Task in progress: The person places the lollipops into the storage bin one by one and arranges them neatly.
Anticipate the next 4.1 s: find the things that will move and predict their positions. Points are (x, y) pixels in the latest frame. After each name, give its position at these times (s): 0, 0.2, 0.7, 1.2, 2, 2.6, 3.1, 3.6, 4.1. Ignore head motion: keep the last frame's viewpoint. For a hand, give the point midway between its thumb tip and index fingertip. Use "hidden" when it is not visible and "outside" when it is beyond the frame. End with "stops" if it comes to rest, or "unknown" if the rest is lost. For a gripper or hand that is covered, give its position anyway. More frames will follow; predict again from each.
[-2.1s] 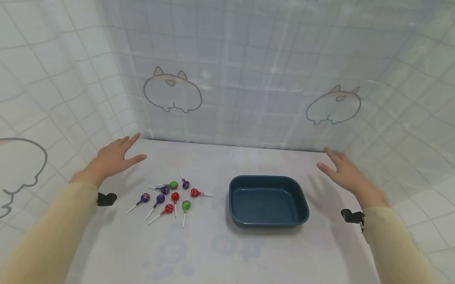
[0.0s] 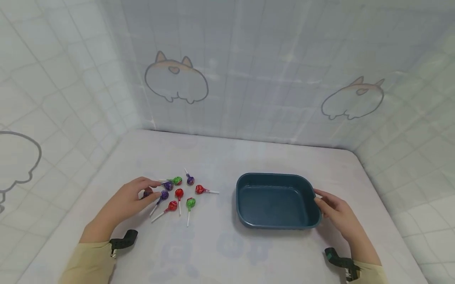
dark teal storage bin: (278, 201) (278, 201) (278, 201) (272, 201) (262, 202) (259, 202) (259, 203) stops
purple lollipop: (147, 192) (147, 192) (147, 192) (146, 192) (151, 187) (162, 182) (196, 179) (226, 174) (253, 180)
left hand: (152, 192) (154, 192) (143, 195) (142, 195) (146, 188) (157, 183) (192, 179) (222, 176) (249, 184)
right hand: (309, 197) (310, 197) (309, 197) (303, 197) (295, 197) stops

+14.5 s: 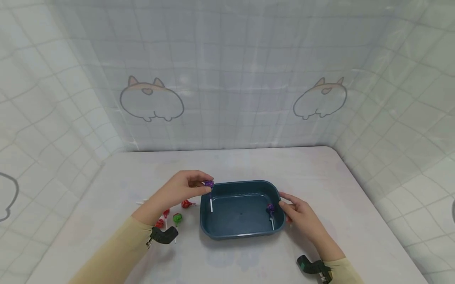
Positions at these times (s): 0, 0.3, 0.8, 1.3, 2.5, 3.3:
purple lollipop: (209, 185) (225, 187) (248, 185) (261, 195) (266, 205) (266, 206)
left hand: (205, 187) (220, 186) (243, 187) (257, 197) (260, 206) (259, 201)

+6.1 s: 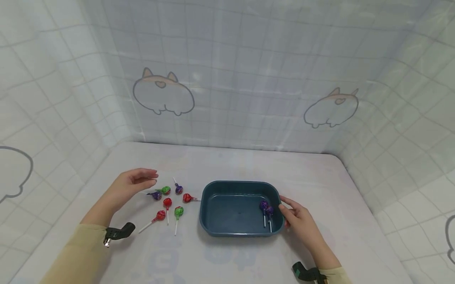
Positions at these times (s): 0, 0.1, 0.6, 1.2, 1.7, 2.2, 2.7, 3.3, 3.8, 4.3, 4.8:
purple lollipop: (156, 196) (156, 196) (156, 196) (158, 196) (155, 188) (174, 177) (203, 178) (227, 187) (247, 191) (260, 192) (261, 204)
left hand: (147, 179) (146, 182) (148, 195) (153, 198) (152, 190) (170, 178) (198, 178) (224, 189) (243, 192) (256, 194) (256, 206)

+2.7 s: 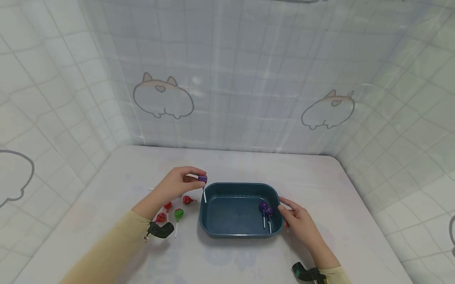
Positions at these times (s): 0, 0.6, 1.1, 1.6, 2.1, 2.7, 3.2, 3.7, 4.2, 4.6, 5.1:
purple lollipop: (203, 181) (227, 189) (246, 193) (259, 194) (261, 206) (257, 213) stops
left hand: (198, 180) (224, 191) (243, 194) (256, 196) (256, 208) (251, 216) (251, 218) (251, 218) (250, 219) (250, 218) (253, 207)

